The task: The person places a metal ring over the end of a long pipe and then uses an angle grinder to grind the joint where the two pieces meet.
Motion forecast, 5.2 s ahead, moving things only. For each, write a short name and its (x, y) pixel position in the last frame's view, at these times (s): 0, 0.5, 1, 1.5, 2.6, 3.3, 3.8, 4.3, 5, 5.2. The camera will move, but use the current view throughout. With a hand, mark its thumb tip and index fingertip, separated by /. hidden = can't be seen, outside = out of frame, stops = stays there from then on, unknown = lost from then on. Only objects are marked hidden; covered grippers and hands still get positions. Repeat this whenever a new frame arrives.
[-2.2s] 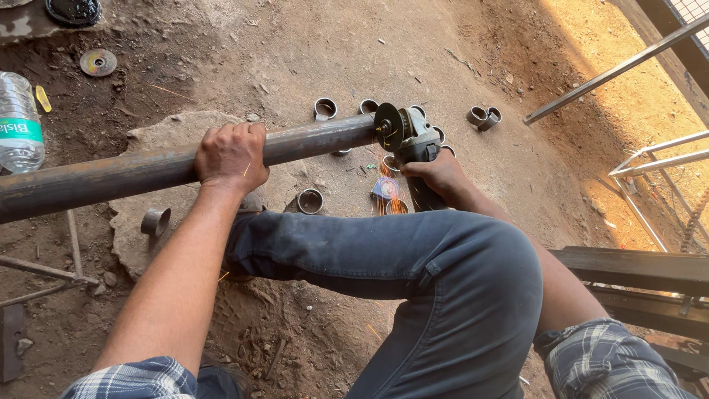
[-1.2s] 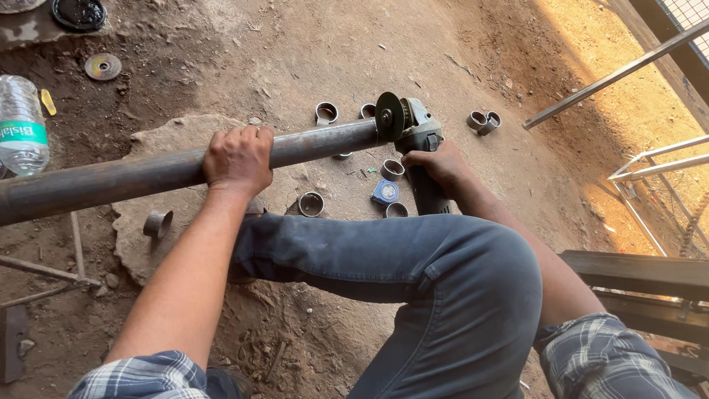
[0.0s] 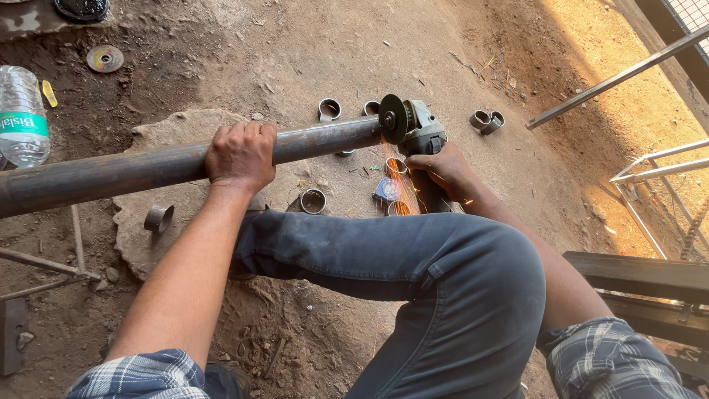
right hand: (408, 163)/(414, 160) (409, 166)/(416, 162) (412, 168)/(419, 165) (411, 170)/(421, 164) (420, 153)/(424, 150) (411, 157)/(420, 158) (411, 162)/(420, 160) stops

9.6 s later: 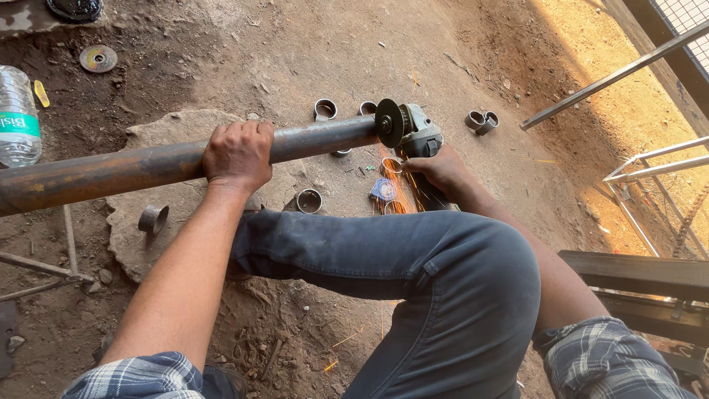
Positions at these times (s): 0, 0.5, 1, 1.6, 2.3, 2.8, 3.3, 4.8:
left hand: (254, 149)/(258, 138) (255, 149)/(259, 136) (254, 149)/(260, 136) (256, 166)/(259, 146) (259, 149)/(262, 139) stops
right hand: (406, 168)/(415, 164) (404, 168)/(412, 159) (405, 171)/(413, 159) (418, 154)/(424, 151) (407, 158)/(415, 157) (407, 157)/(414, 154) (406, 160)/(413, 158) (407, 166)/(414, 160)

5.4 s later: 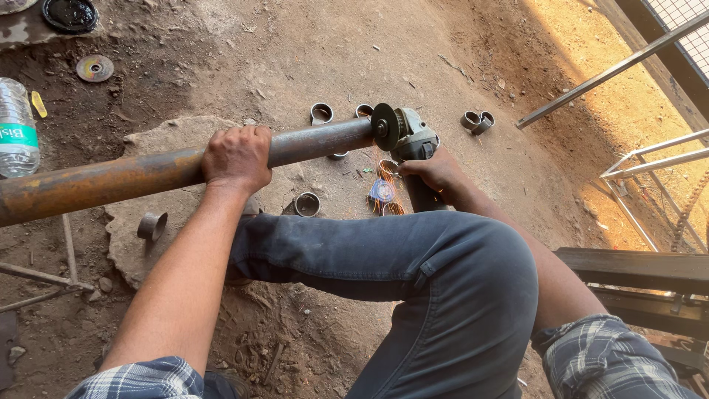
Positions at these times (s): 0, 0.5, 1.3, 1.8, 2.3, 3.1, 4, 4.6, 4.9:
left hand: (256, 159)/(255, 145) (257, 176)/(254, 151) (253, 147)/(260, 141) (256, 145)/(261, 137) (254, 148)/(260, 138) (254, 156)/(256, 145) stops

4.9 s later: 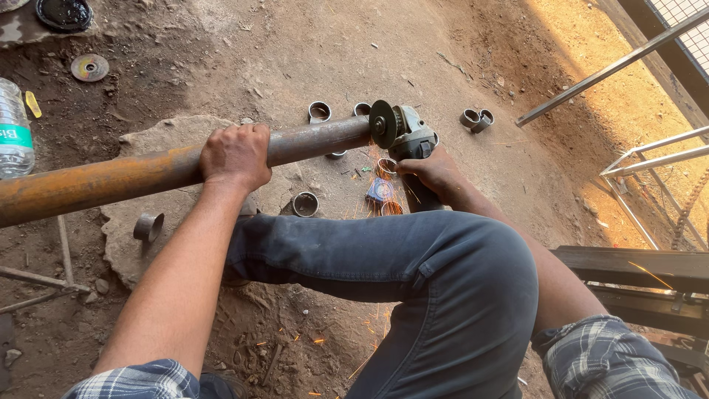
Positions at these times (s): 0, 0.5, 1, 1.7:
long rusty metal pipe: (185, 166) (185, 168) (183, 167) (154, 167)
angle grinder: (412, 149) (412, 164) (409, 158) (458, 158)
left hand: (254, 160)/(255, 143) (254, 159)/(253, 145) (255, 159)/(254, 144) (288, 210)/(284, 162)
right hand: (399, 168)/(407, 159) (399, 181)/(409, 182) (395, 178)/(403, 172) (489, 155)/(443, 163)

